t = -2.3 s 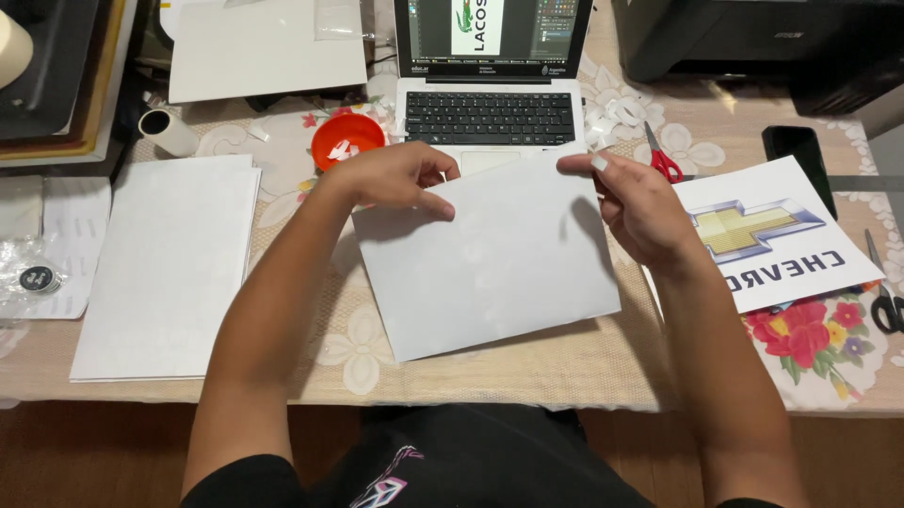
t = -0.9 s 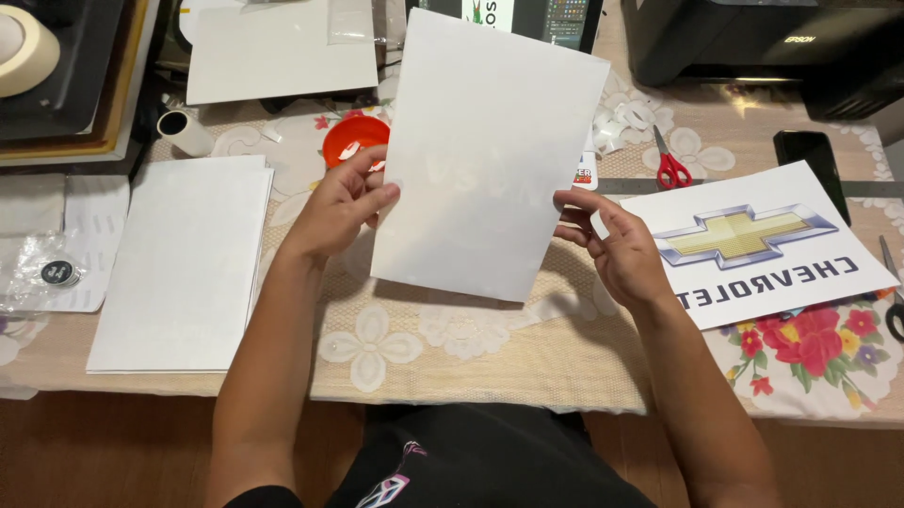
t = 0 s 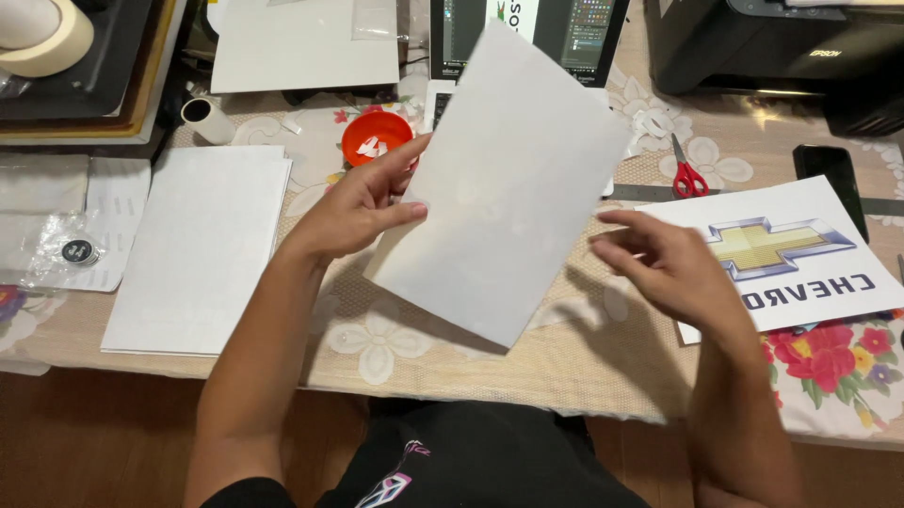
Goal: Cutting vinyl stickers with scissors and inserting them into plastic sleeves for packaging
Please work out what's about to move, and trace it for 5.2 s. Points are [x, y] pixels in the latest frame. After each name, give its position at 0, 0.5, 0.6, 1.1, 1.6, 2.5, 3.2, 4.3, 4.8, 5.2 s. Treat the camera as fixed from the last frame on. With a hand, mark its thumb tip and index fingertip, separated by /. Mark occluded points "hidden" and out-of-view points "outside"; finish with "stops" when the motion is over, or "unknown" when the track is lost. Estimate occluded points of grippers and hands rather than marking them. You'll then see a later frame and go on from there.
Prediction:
white sheet with taped backing: [497, 190] [514, 288] [509, 282] [516, 270] [518, 271] [507, 275] [197, 250] [207, 253] stops
Chevrolet logo print: [766, 257] [766, 257] [766, 257] [766, 257] [766, 257] [766, 257] [766, 257] [766, 257] [789, 248] [795, 266]
small white tape strip: hidden [562, 199] [546, 203] [531, 196] [539, 198] [514, 210] hidden hidden hidden hidden
left hand: [424, 212]/[435, 140] [511, 238]/[507, 231] [513, 227]/[512, 223] [508, 214]/[511, 213] [505, 214]/[512, 218] [502, 213]/[503, 219] [127, 259]/[120, 245] [203, 235]/[166, 227] [347, 234]/[325, 224] [330, 165]/[319, 149]
right hand: [598, 248]/[598, 211] [563, 182]/[564, 167] [549, 187]/[548, 177] [542, 192]/[534, 178] [543, 182]/[530, 176] [521, 219]/[509, 194] [672, 235]/[680, 191] [767, 301]/[829, 296] [793, 307]/[846, 294] [812, 324]/[843, 295]

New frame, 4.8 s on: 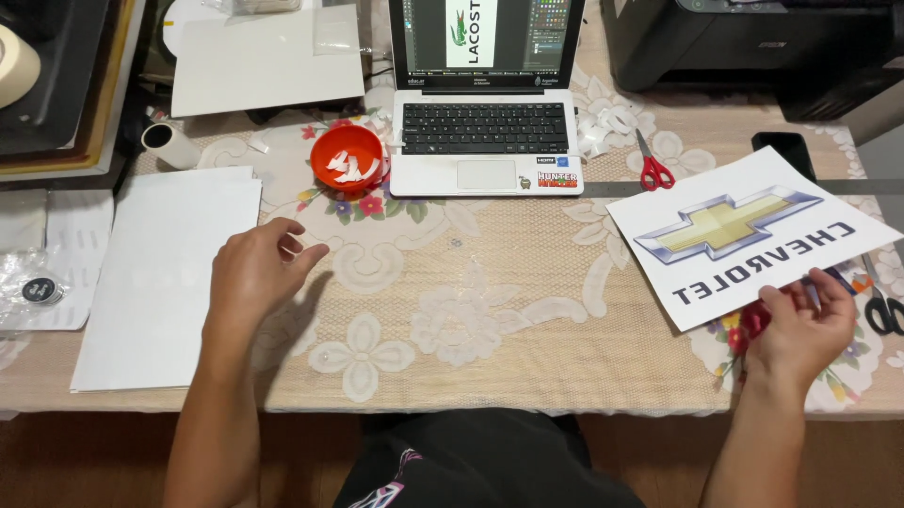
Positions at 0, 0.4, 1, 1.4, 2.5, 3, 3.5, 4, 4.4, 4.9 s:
Chevrolet logo print: [742, 236] [748, 254] [813, 250] [791, 262] [611, 301] [601, 432] [594, 412] [612, 401] [618, 391] [631, 390]
white plate with grey back: [268, 62] [268, 62] [259, 54] [273, 74] [390, 236] [492, 298] [481, 295] [496, 263] [506, 269] [521, 256]
white plate with grey back: hidden hidden hidden [264, 45] hidden [462, 335] [465, 319] [378, 301] outside [253, 64]
left hand: [323, 248]/[300, 239] [302, 180]/[290, 164] [256, 93]/[264, 99] outside/[196, 12] [398, 219]/[403, 225] [481, 276]/[505, 282] [443, 299]/[471, 293] [291, 248]/[308, 257] [146, 5]/outside [250, 101]/[261, 89]
right hand: [766, 289]/[814, 273] [785, 304]/[811, 275] [870, 325]/[877, 334] [854, 285]/[868, 294] [656, 312]/[651, 238] [549, 377]/[530, 343] [552, 352]/[527, 340] [584, 311]/[569, 308] [578, 291]/[594, 310] [614, 302]/[603, 313]

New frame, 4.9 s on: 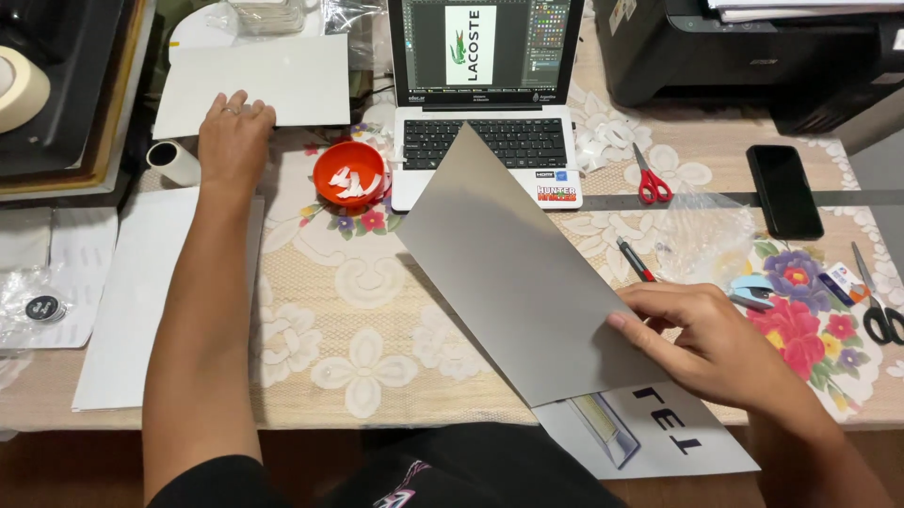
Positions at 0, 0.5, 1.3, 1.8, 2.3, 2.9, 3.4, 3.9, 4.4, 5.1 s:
Chevrolet logo print: [636, 421] [508, 251] [471, 264] [486, 288] [501, 263] [500, 269] [494, 269] stops
white plate with grey back: [523, 275] [466, 223] [363, 133] [459, 138] [505, 148] [501, 170] [496, 176] hidden hidden hidden
white plate with grey back: [257, 85] [238, 131] stops
left hand: [254, 120]/[264, 108] [412, 345]/[430, 228] [388, 267]/[386, 246] [413, 264]/[413, 279] [446, 281]/[426, 315] [442, 275]/[432, 254] [441, 270]/[430, 246] [441, 268]/[434, 251] [428, 262]/[421, 235] [397, 215]/[396, 188]
right hand: [615, 320]/[605, 330] [565, 350]/[550, 316] [536, 261]/[587, 183] [592, 213]/[606, 205] [626, 184]/[636, 183] [614, 195]/[625, 189] [599, 199]/[612, 192] [598, 194]/[612, 190] [598, 194]/[638, 156] [598, 205]/[620, 160]

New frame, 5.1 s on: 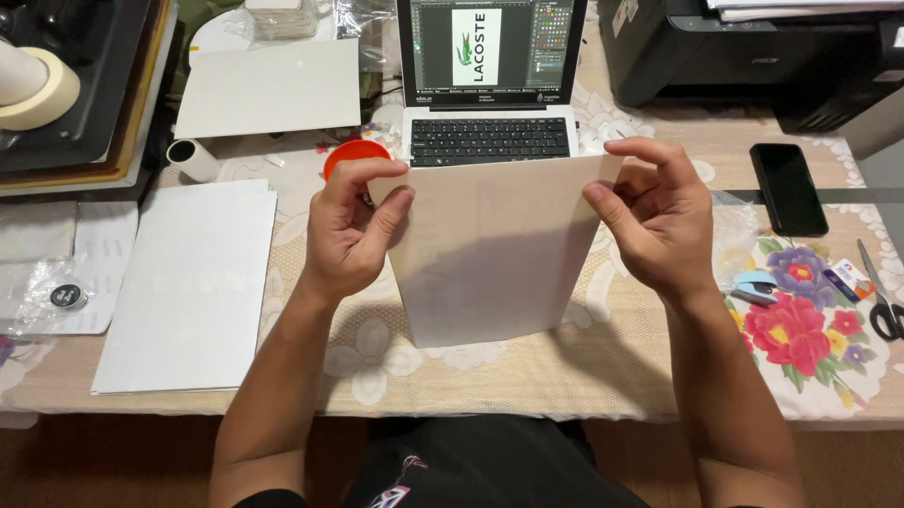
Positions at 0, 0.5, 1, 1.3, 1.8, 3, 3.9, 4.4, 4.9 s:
Chevrolet logo print: [492, 251] [475, 228] [434, 162] [437, 157] [449, 177] [483, 271] [477, 263] stops
left hand: [401, 198]/[399, 171] [370, 140]/[362, 108] [319, 81]/[306, 61] [318, 86]/[306, 70] [328, 111]/[316, 102] [420, 202]/[417, 194] [407, 187]/[389, 159] [333, 183]/[347, 169] [371, 168]/[375, 152]
right hand: [595, 191]/[615, 147] [571, 214]/[605, 132] [543, 238]/[551, 189] [554, 232]/[576, 185] [551, 275]/[575, 211] [577, 375]/[580, 369] [555, 313]/[569, 271] [558, 324]/[570, 287] [528, 310]/[532, 276]

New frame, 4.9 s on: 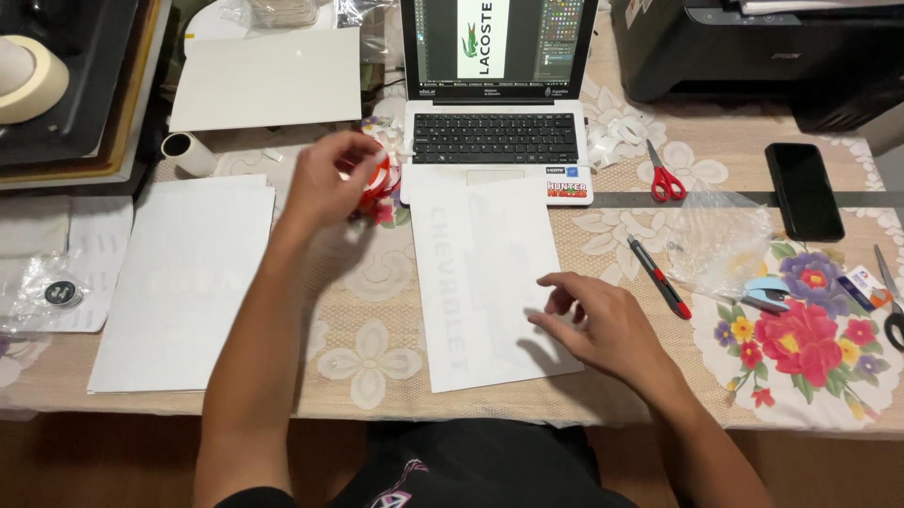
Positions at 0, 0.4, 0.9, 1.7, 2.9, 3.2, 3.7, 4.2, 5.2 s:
Chevrolet logo print: [489, 275] [489, 275] [489, 275] [489, 275] [490, 271] [495, 268] [514, 271] [503, 282] [498, 283]
small white tape strip: [377, 158] [417, 197] [480, 260] [493, 263] [558, 234] [570, 235] [613, 161] [479, 167] [484, 166]
left hand: [374, 169]/[378, 152] [477, 259]/[485, 246] [474, 269]/[474, 239] [465, 263]/[465, 256] [429, 235]/[399, 209] [441, 225]/[427, 203] [459, 219]/[453, 196] [460, 222]/[460, 203] [461, 206]/[455, 204]
right hand: [536, 320]/[540, 284] [482, 265]/[476, 254] [488, 263]/[485, 263] [518, 253]/[513, 247] [561, 235]/[563, 227] [582, 224]/[573, 217] [591, 166]/[604, 142] [475, 153]/[463, 138] [489, 157]/[478, 144]

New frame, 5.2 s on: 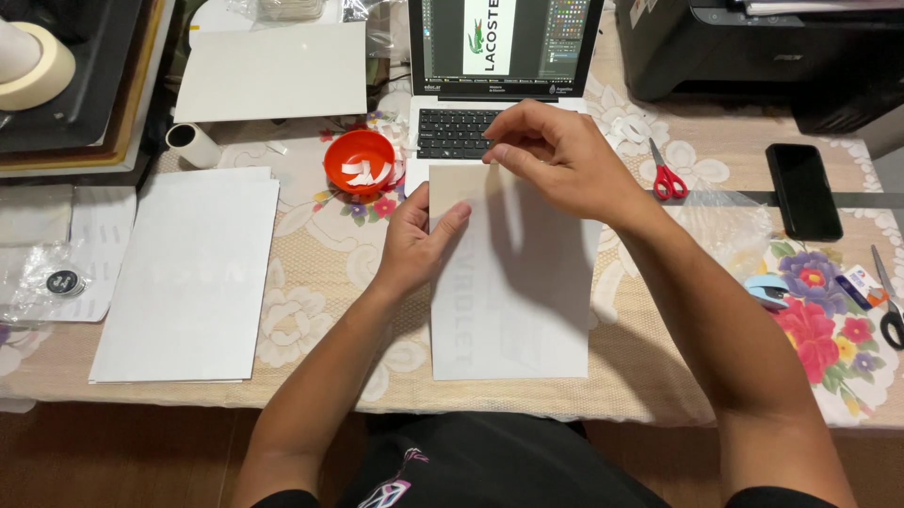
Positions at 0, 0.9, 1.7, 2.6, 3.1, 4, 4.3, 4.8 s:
Chevrolet logo print: [511, 271] [510, 270] [507, 272] [506, 269] [494, 266] [490, 269] [493, 270] [518, 274]
left hand: [469, 200]/[463, 198] [473, 186]/[469, 184] [463, 190]/[463, 162] [463, 188]/[461, 176] [436, 191]/[432, 183] [429, 212]/[404, 182] [433, 212]/[406, 182] [496, 203]/[481, 163]
right hand: [499, 150]/[488, 138] [501, 172]/[490, 137] [495, 169]/[489, 129] [475, 169]/[472, 135] [523, 179]/[529, 152] [743, 6]/outside outside [776, 26]/[781, 12]

